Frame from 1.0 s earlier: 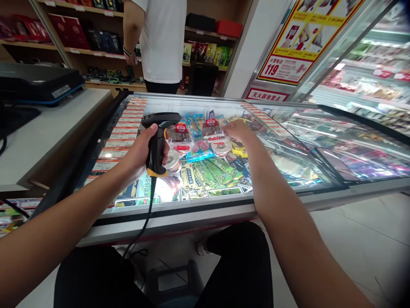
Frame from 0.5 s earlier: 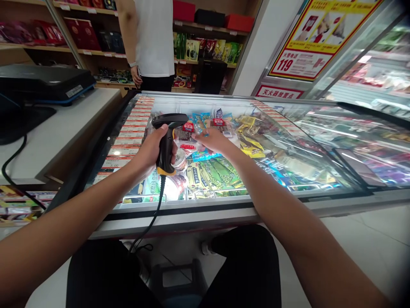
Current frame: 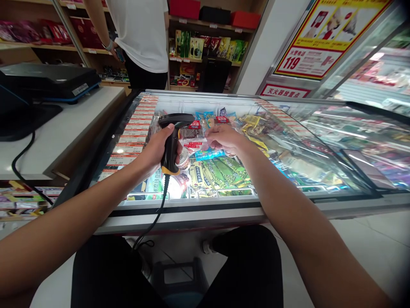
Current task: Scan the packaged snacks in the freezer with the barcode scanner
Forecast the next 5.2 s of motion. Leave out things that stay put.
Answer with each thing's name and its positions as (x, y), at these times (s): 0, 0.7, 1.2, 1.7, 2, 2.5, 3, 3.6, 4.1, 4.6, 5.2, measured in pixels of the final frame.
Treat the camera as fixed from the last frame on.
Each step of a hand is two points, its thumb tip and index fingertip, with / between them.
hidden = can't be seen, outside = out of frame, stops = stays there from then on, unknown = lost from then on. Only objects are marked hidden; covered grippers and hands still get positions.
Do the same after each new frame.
black and yellow barcode scanner: (173, 140) (178, 144) (176, 144) (175, 143) (175, 144) (178, 147) (179, 149) (178, 148) stops
clear snack packet with red label: (193, 136) (200, 131) (211, 121) (220, 123) (220, 123) (220, 123) (220, 123) (220, 123) (220, 123) hidden hidden
clear snack packet with red label: hidden hidden (193, 138) (193, 138) (193, 138) (197, 138) (199, 138) (199, 137) (226, 118) (224, 127) (224, 127)
left hand: (175, 122)/(182, 137) (182, 124)/(189, 143) (179, 122)/(188, 143) (178, 123)/(187, 140) (180, 126)/(185, 143) (183, 129)/(188, 147) (188, 130)/(189, 149) (184, 130)/(187, 148) stops
right hand: (206, 138)/(205, 135) (210, 126)/(208, 122) (222, 120)/(219, 117) (203, 132)/(206, 136) (202, 130)/(204, 131) (203, 131)/(205, 130) (204, 130)/(204, 127) (207, 128)/(206, 126) (235, 114)/(234, 114) (217, 122)/(213, 127) (200, 134)/(205, 134)

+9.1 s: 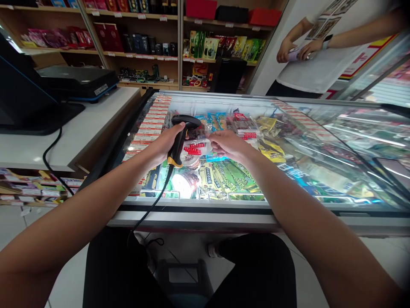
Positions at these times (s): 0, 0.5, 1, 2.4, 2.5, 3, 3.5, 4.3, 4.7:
black and yellow barcode scanner: (180, 138) (182, 138) (181, 137) (175, 133) (176, 133) (172, 132) (176, 135) (185, 145) (178, 137)
clear snack packet with red label: (197, 138) (205, 122) (204, 122) (204, 127) (209, 125) (244, 124) (245, 125) (245, 125) hidden
clear snack packet with red label: hidden (194, 148) (194, 148) (194, 148) (194, 148) (194, 148) (197, 139) (205, 130) (226, 111)
left hand: (184, 120)/(187, 135) (189, 117)/(193, 136) (188, 114)/(193, 135) (182, 110)/(190, 130) (182, 111)/(190, 130) (176, 114)/(182, 128) (182, 119)/(185, 132) (195, 124)/(196, 142) (185, 118)/(192, 132)
right hand: (205, 135)/(216, 141) (215, 122)/(221, 131) (215, 123)/(220, 133) (218, 123)/(218, 129) (224, 117)/(223, 122) (260, 125)/(264, 131) (207, 135)/(212, 147) (215, 126)/(216, 134) (241, 112)/(238, 120)

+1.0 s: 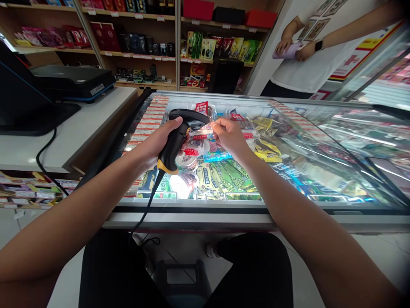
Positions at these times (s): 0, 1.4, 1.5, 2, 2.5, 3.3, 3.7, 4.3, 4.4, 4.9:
black and yellow barcode scanner: (177, 138) (172, 133) (172, 133) (169, 132) (172, 136) (182, 145) (175, 137) (175, 138) (175, 138) (182, 148)
clear snack packet with red label: (201, 122) (201, 127) (205, 126) (240, 125) (241, 125) (241, 125) hidden hidden hidden hidden
clear snack packet with red label: (191, 149) (191, 149) (191, 149) (191, 149) (193, 139) (201, 131) (222, 112) (241, 124) stops
clear snack packet with red label: hidden hidden hidden hidden hidden (193, 141) (193, 141) (193, 141) (193, 140) (201, 134)
left hand: (185, 115)/(190, 135) (178, 111)/(186, 131) (178, 111)/(186, 130) (173, 115)/(179, 129) (178, 119)/(182, 133) (191, 124)/(193, 142) (181, 118)/(188, 133) (180, 120)/(184, 135) (180, 120)/(184, 135) (192, 127)/(193, 144)
right hand: (211, 124)/(217, 133) (215, 123)/(214, 129) (221, 118)/(219, 123) (256, 126)/(260, 131) (204, 135)/(209, 147) (212, 126)/(213, 134) (237, 112)/(234, 121) (215, 129)/(221, 142) (202, 138)/(212, 149) (213, 129)/(215, 135)

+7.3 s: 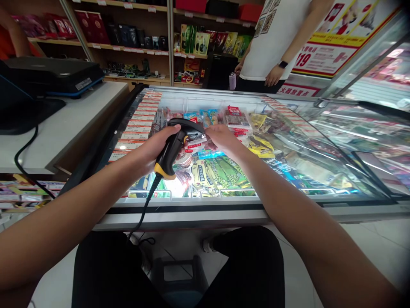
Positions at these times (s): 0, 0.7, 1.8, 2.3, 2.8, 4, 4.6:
black and yellow barcode scanner: (175, 145) (170, 141) (167, 136) (165, 134) hidden (175, 148) (171, 144)
clear snack packet with red label: (195, 137) (193, 138) (199, 126) (233, 119) stops
clear snack packet with red label: hidden hidden (186, 139) (186, 139) (186, 139) (194, 134) (194, 136)
left hand: (183, 125)/(187, 139) (180, 118)/(186, 133) (174, 112)/(183, 128) (170, 113)/(176, 125) unknown
right hand: (203, 129)/(207, 138) (202, 131)/(205, 139) (210, 120)/(211, 127) (248, 118)/(251, 123) (195, 137)/(201, 143) (201, 127)/(203, 129) (201, 130)/(205, 129)

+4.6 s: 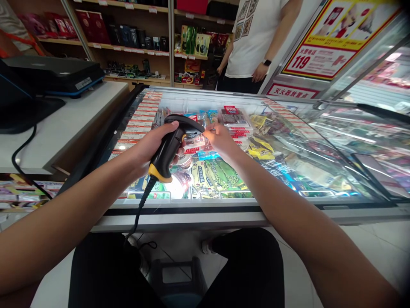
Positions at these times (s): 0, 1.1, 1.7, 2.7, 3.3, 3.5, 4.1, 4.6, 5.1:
black and yellow barcode scanner: (170, 145) (168, 141) (164, 133) (174, 150) (172, 150) (171, 148) (167, 144) (167, 136) (167, 136)
clear snack packet with red label: (193, 137) (195, 134) (234, 119) (233, 119) (233, 119) (233, 119) (233, 119) hidden hidden
clear snack packet with red label: hidden (191, 149) (191, 149) (194, 142) (194, 142) (194, 142) (192, 141) (217, 97) (235, 118)
left hand: (182, 120)/(188, 136) (173, 118)/(184, 131) (167, 114)/(173, 127) (185, 126)/(188, 142) (183, 125)/(185, 141) (180, 123)/(182, 137) (172, 113)/(178, 130) (174, 111)/(182, 130) (175, 124)/(174, 132)
right hand: (201, 131)/(205, 130) (200, 129)/(205, 131) (249, 115)/(252, 116) (200, 136)/(201, 134) (199, 134)/(201, 134) (198, 134)/(200, 133) (201, 136)/(202, 134) (226, 102)/(229, 95) (246, 111)/(252, 109)

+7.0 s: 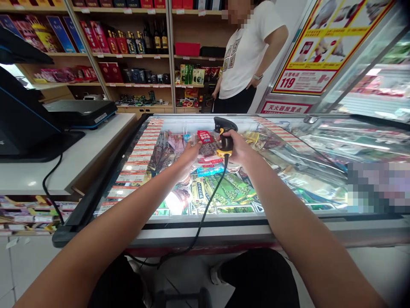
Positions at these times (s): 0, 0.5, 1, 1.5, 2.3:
black and yellow barcode scanner: (225, 135) (229, 137) (228, 127) (191, 163) (196, 159)
clear snack packet with red label: (207, 145) (207, 148) (187, 133) (154, 138) (152, 145)
left hand: (204, 140)/(193, 139) (203, 146)/(190, 140) (175, 124)/(173, 124) (144, 129)/(143, 130) (143, 137)/(141, 134)
right hand: (222, 135)/(221, 137) (221, 135)/(222, 138) (221, 134)/(219, 125) (178, 164)/(184, 169) (186, 155)/(188, 160)

